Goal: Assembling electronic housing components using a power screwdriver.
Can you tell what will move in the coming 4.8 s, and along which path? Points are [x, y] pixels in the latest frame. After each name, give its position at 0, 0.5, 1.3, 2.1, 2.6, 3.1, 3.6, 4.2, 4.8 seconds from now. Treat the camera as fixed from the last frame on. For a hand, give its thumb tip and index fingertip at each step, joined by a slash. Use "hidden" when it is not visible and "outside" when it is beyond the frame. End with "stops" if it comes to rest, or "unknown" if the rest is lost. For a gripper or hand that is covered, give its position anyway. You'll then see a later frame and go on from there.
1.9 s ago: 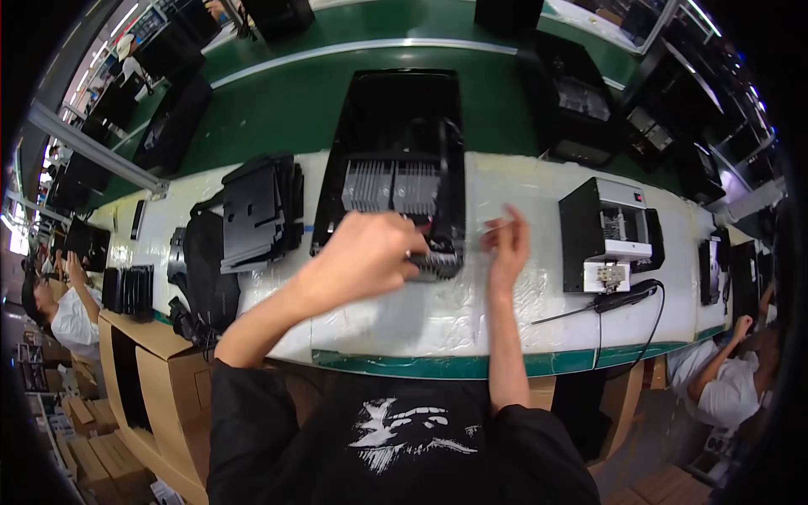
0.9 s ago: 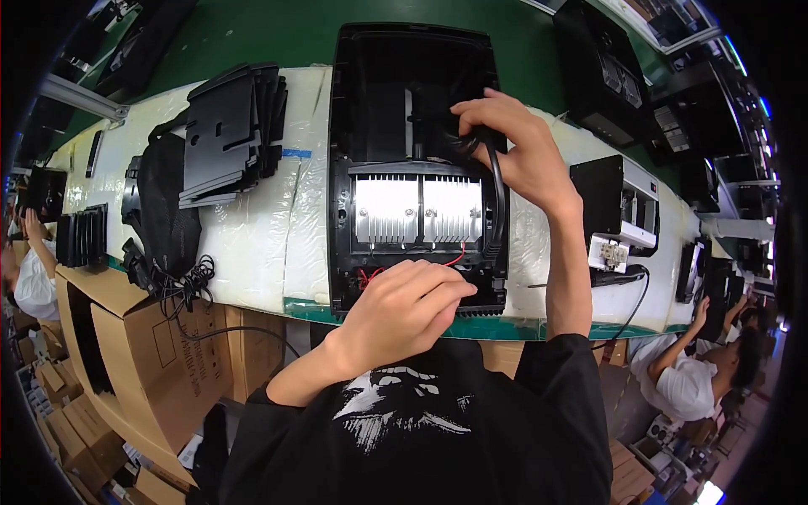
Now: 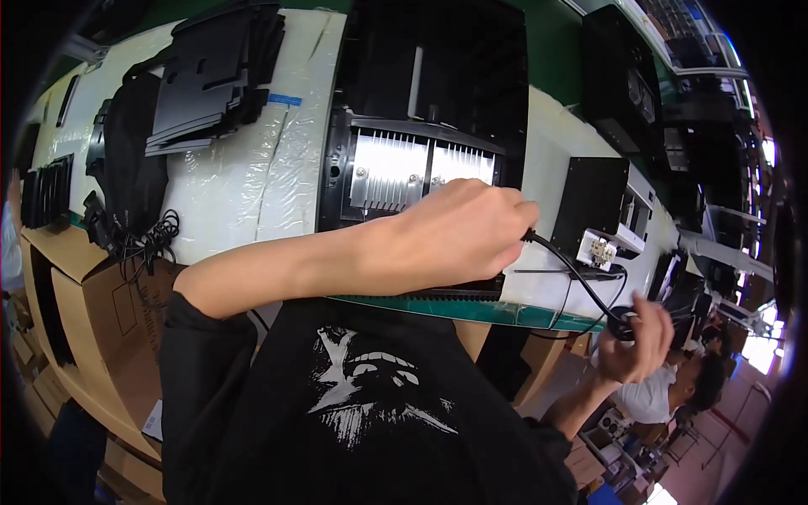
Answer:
black plastic housing with heat sinks: [427, 139] [442, 137] [430, 143] [431, 141] [415, 141] [433, 164] stops
bundled black power cord: [624, 322] [494, 317] [488, 316] [489, 319] [481, 329] [492, 320] stops
black plastic divider panel: [202, 76] [202, 76] [202, 76] [202, 76] [202, 76] [202, 76] [204, 55] [604, 120] [475, 83]
left hand: [510, 242]/[507, 226] [491, 293]/[495, 269] [449, 287]/[469, 262] [442, 276]/[472, 261] [338, 210]/[304, 144] [262, 134]/[274, 97] [192, 104]/[197, 81] [406, 152]/[418, 100] [348, 159]/[355, 90]
right hand: [625, 316]/[640, 308] [499, 317]/[503, 290] [496, 284]/[526, 295] [494, 285]/[499, 266] [490, 274]/[490, 242] [513, 278]/[494, 274] [525, 271]/[508, 270] [621, 173]/[625, 139] [551, 147]/[578, 106]

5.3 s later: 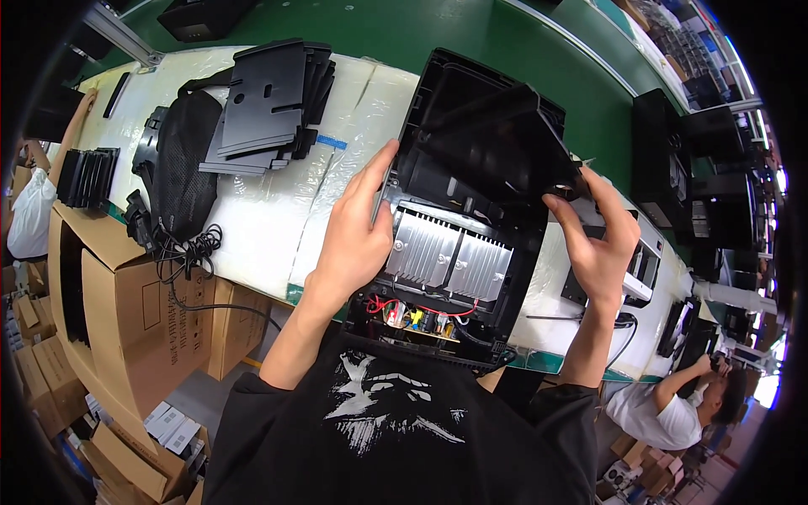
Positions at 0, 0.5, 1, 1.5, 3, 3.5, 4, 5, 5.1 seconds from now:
black plastic housing with heat sinks: [460, 215] [463, 213] [462, 210] [456, 210] [480, 207] [494, 203] [495, 209] [498, 222] [498, 222]
black plastic divider panel: [490, 149] [469, 165] [457, 170] [450, 193] [460, 183] [475, 177] [492, 180] [509, 180] [508, 181]
black power screwdriver: [622, 322] [622, 322] [622, 322] [622, 322] [660, 426] [673, 402] [705, 281] [628, 435] [625, 427]
left hand: [384, 203]/[393, 144] [386, 202]/[397, 145] [383, 205]/[393, 146] [381, 202]/[391, 146] [377, 225]/[391, 168] [398, 205]/[418, 160] [414, 210]/[433, 163] [429, 206]/[454, 172] [429, 206]/[454, 172]
right hand: [557, 203]/[575, 170] [546, 211]/[543, 180] [529, 203]/[524, 178] [491, 208]/[490, 196] [673, 435]/[684, 420] [673, 453]/[682, 392] [734, 276]/[711, 260] [637, 500]/[645, 455] [635, 502]/[642, 441]

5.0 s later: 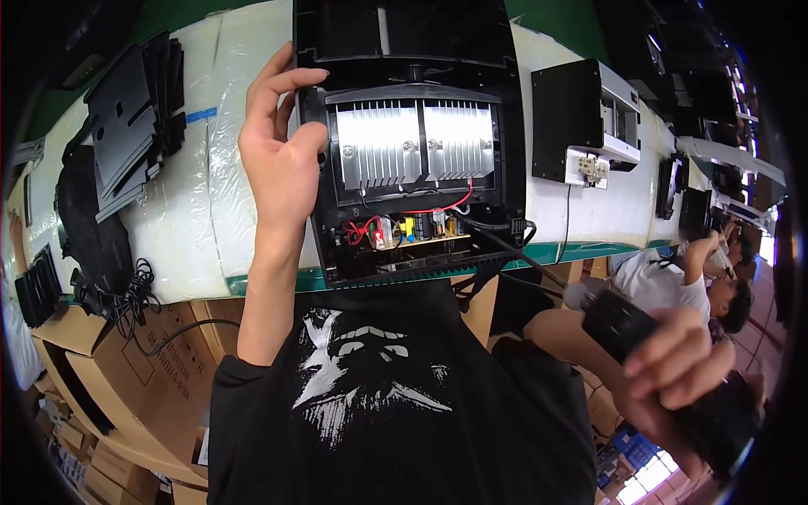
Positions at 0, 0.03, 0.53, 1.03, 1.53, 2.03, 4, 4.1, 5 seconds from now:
black power screwdriver: [663, 372] [659, 362] [631, 339] [629, 324] [626, 321] [675, 376] hidden hidden [458, 401]
left hand: [312, 131]/[323, 78] [312, 131]/[323, 78] [306, 136]/[316, 78] [308, 134]/[314, 75] [308, 132]/[315, 73] [309, 138]/[318, 79] [321, 124]/[321, 75] [323, 122]/[324, 74] [329, 125]/[328, 73]
right hand: [678, 462]/[686, 396] [676, 465]/[682, 379] [631, 460]/[732, 350] [641, 437]/[730, 326] [627, 415]/[644, 310] [681, 444]/[692, 405] unknown

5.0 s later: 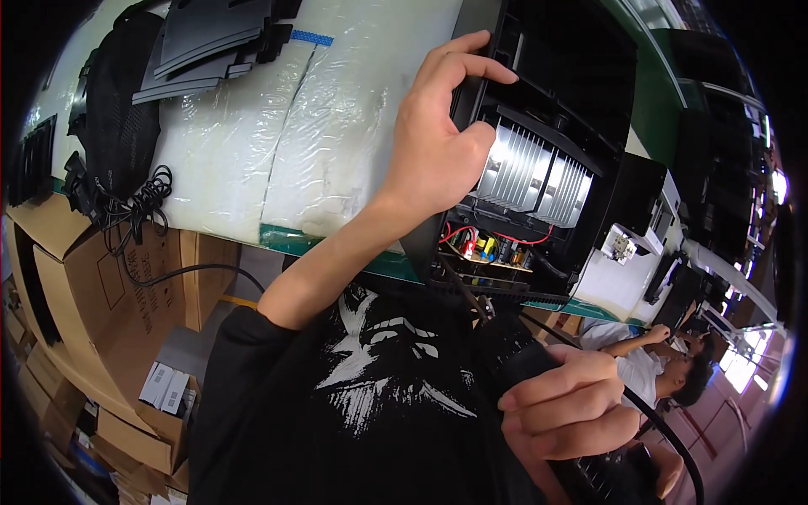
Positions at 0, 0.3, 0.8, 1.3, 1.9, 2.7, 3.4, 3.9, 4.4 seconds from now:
black plastic housing with heat sinks: [537, 141] [534, 142] [532, 141] [535, 138] [515, 142] [502, 172] [512, 202] [474, 187] [465, 184]
bundled black power cord: hidden hidden hidden hidden [480, 311] [315, 207] [291, 102] stops
black plastic divider panel: [558, 101] [558, 104] [553, 101] [558, 100] [555, 120] [492, 163] [519, 208] [475, 193] [466, 204]
black power screwdriver: [555, 410] [540, 401] [525, 399] [535, 420] [635, 422] [644, 394] [720, 267] hidden hidden
left hand: [471, 124]/[500, 80] [477, 126]/[505, 88] [476, 126]/[503, 90] [482, 123]/[498, 62] [459, 59]/[526, 24] [582, 135]/[587, 179] [436, 176]/[470, 133] [384, 273]/[372, 157] unknown
right hand: [516, 443]/[540, 439] [484, 426]/[514, 434] [461, 421]/[483, 424] [503, 486]/[487, 426] [624, 481]/[663, 444] [636, 433]/[670, 391] [745, 275]/[724, 250] unknown

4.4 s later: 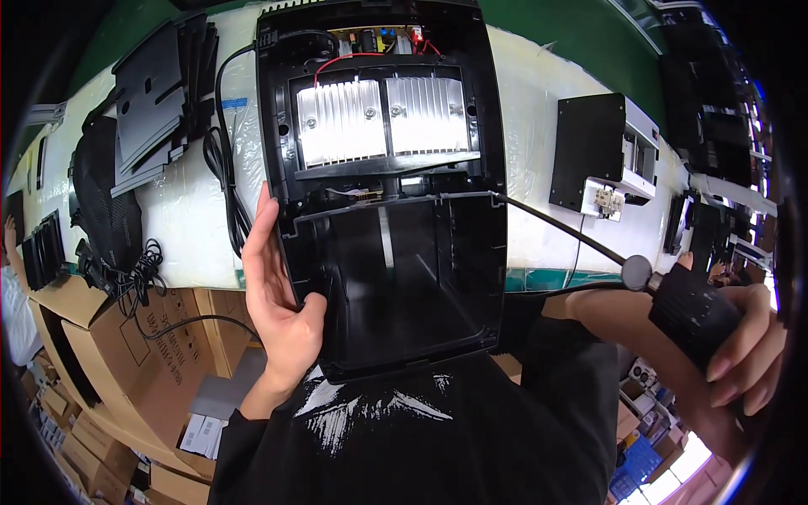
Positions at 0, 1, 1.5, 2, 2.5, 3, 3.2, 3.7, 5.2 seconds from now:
black plastic housing with heat sinks: [388, 189] [382, 190] [384, 185] [390, 182] [397, 173] [398, 175] [392, 175] [394, 173] [444, 194]
black plastic divider panel: [394, 208] [391, 232] [390, 230] [396, 227] [399, 206] [400, 192] [394, 188] [394, 189] [442, 210]
black power screwdriver: hidden [644, 273] [644, 263] [625, 227] [649, 224] [720, 366] [715, 380] [712, 323] [731, 295]

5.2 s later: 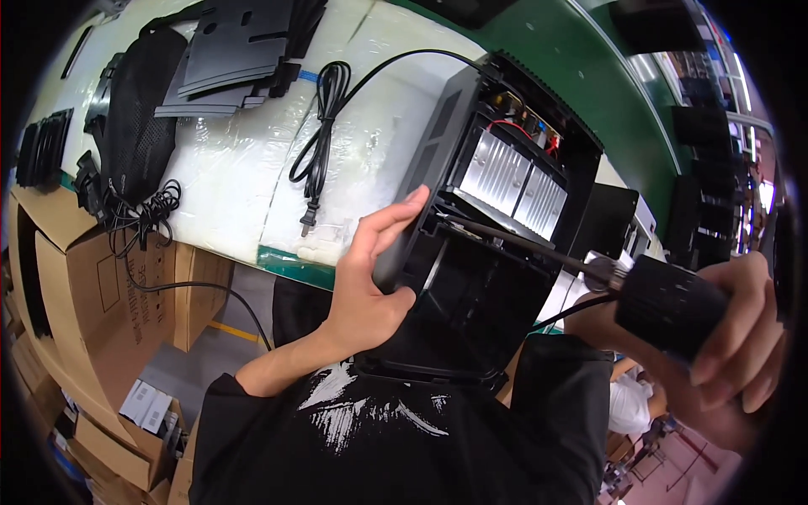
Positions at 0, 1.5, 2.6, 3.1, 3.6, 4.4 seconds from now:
black plastic housing with heat sinks: [492, 234] [484, 207] [489, 231] [515, 217] [527, 194] [535, 196]
black plastic divider panel: [486, 246] hidden [486, 248] [510, 224] [525, 196] [535, 196]
black power screwdriver: [701, 322] [560, 298] [682, 362] [649, 424] [654, 391] [684, 301]
left hand: [400, 287]/[414, 205] [404, 287]/[428, 225] [409, 281]/[428, 240] [426, 249]/[433, 253] [433, 215]/[449, 206] [447, 214]/[468, 208]

